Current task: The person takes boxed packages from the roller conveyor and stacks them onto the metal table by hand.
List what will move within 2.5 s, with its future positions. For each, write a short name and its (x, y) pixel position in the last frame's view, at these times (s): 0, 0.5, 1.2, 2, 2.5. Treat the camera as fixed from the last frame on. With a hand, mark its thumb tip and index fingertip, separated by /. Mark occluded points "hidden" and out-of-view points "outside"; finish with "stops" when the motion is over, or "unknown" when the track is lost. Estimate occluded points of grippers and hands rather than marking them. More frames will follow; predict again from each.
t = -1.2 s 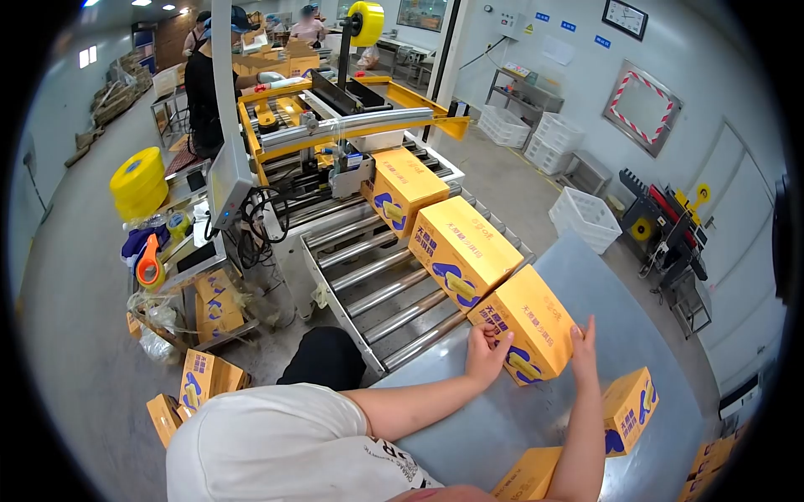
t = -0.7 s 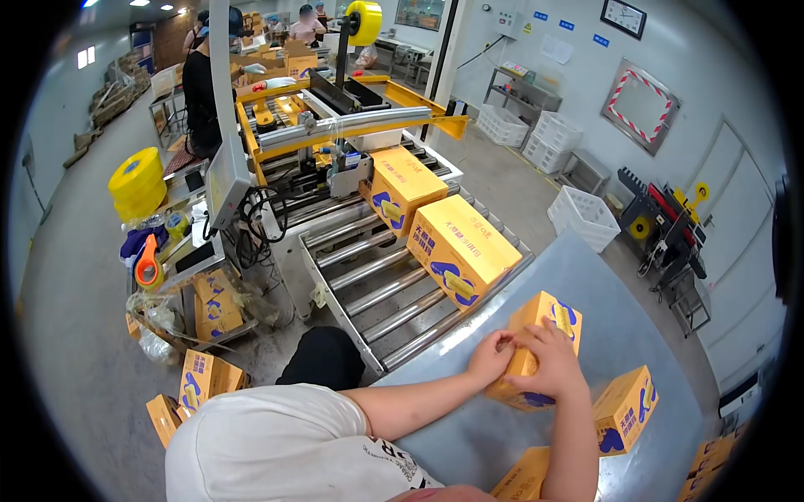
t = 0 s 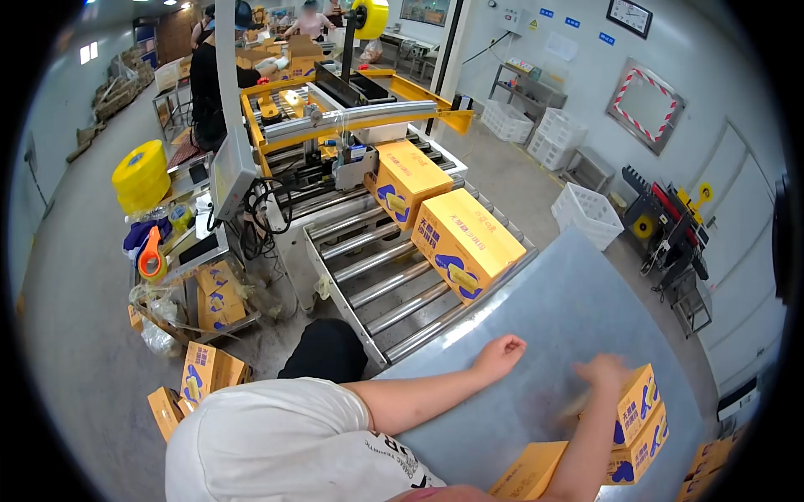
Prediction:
yellow printed cardboard box: (467, 245) (467, 245) (467, 245) (536, 324) (547, 346)
left hand: (524, 348)/(523, 347) (526, 352)/(524, 352) (524, 368)/(507, 371) (513, 329)/(497, 334) (517, 347)/(518, 343)
right hand: (575, 369)/(600, 360) (568, 348)/(581, 339) (573, 345)/(582, 341) (593, 322)/(588, 320) (530, 370)/(547, 341)

